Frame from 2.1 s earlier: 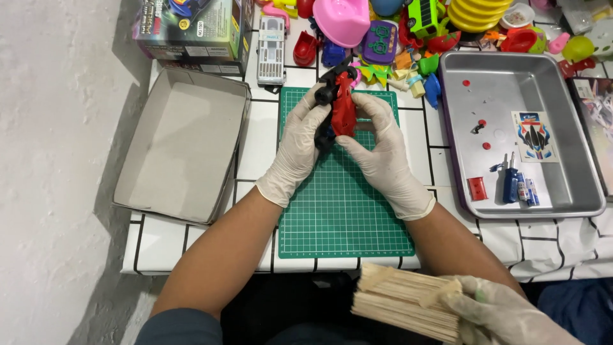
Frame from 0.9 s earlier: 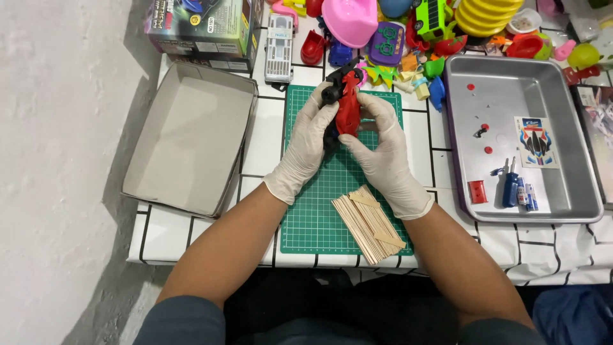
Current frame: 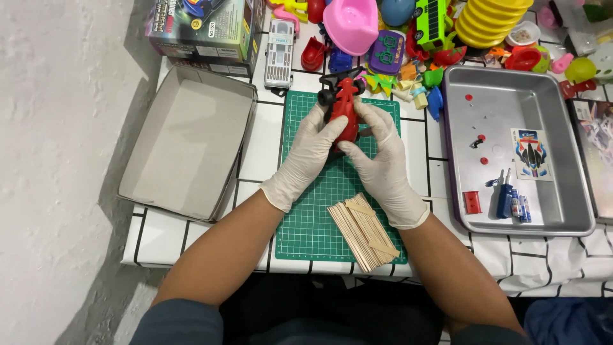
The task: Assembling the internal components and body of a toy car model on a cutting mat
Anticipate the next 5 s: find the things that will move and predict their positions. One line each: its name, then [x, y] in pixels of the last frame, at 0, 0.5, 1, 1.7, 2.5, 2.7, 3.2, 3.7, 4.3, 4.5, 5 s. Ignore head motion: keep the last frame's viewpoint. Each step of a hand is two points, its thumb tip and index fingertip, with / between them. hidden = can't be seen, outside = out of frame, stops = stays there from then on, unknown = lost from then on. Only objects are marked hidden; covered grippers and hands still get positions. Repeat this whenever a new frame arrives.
red toy race car: [343, 113] [328, 114] [330, 116] [331, 116] [327, 107] stops
wooden stick panel: [363, 232] [363, 232] [363, 232] [363, 232] [363, 232] [363, 232] [360, 231] [360, 236] [364, 238] [365, 238] [404, 275]
left hand: [354, 118]/[350, 88] [326, 104]/[330, 93] [328, 102]/[334, 95] [346, 108]/[335, 91] [332, 106]/[333, 87] stops
right hand: [337, 143]/[359, 101] [345, 145]/[343, 121] [346, 141]/[346, 122] [347, 139]/[345, 120] [367, 154]/[362, 152] [360, 248]/[382, 213] [361, 262]/[394, 217] [384, 247]/[382, 242] [386, 252]/[386, 250] [387, 254]/[386, 251] [431, 288]/[427, 280]

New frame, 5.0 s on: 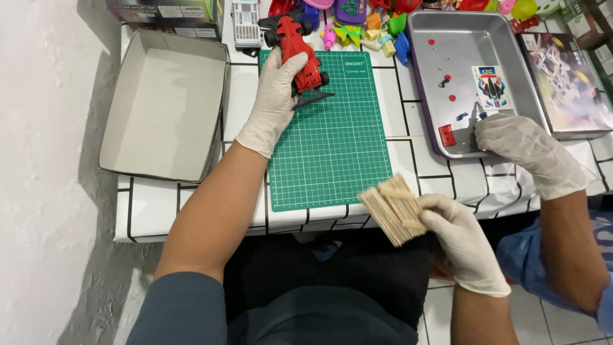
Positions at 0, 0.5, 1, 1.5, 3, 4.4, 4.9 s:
red toy race car: [298, 58] [298, 58] [299, 59] [298, 59] [297, 62] [320, 64] [319, 68]
wooden stick panel: [395, 209] [413, 243] [420, 236] hidden outside hidden hidden
left hand: [303, 54]/[301, 40] [304, 55]/[303, 40] [304, 55]/[303, 42] [306, 57]/[303, 42] [305, 57]/[303, 48] [336, 68]/[324, 45] [332, 66]/[323, 47]
right hand: [420, 214]/[415, 209] [432, 245]/[426, 241] [429, 234]/[424, 232] [378, 233]/[377, 226] [357, 13]/[349, 5] [327, 104]/[338, 55] [327, 99]/[334, 56]

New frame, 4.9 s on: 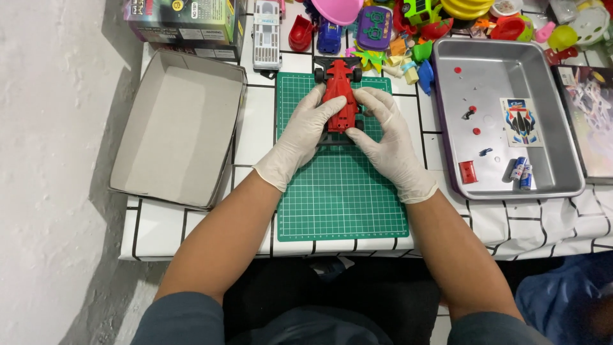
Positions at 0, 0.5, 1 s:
left hand: [353, 98]/[344, 76] [357, 103]/[345, 79] [341, 92]/[341, 71]
right hand: [345, 131]/[355, 89] [344, 131]/[354, 92] [493, 126]/[483, 121]

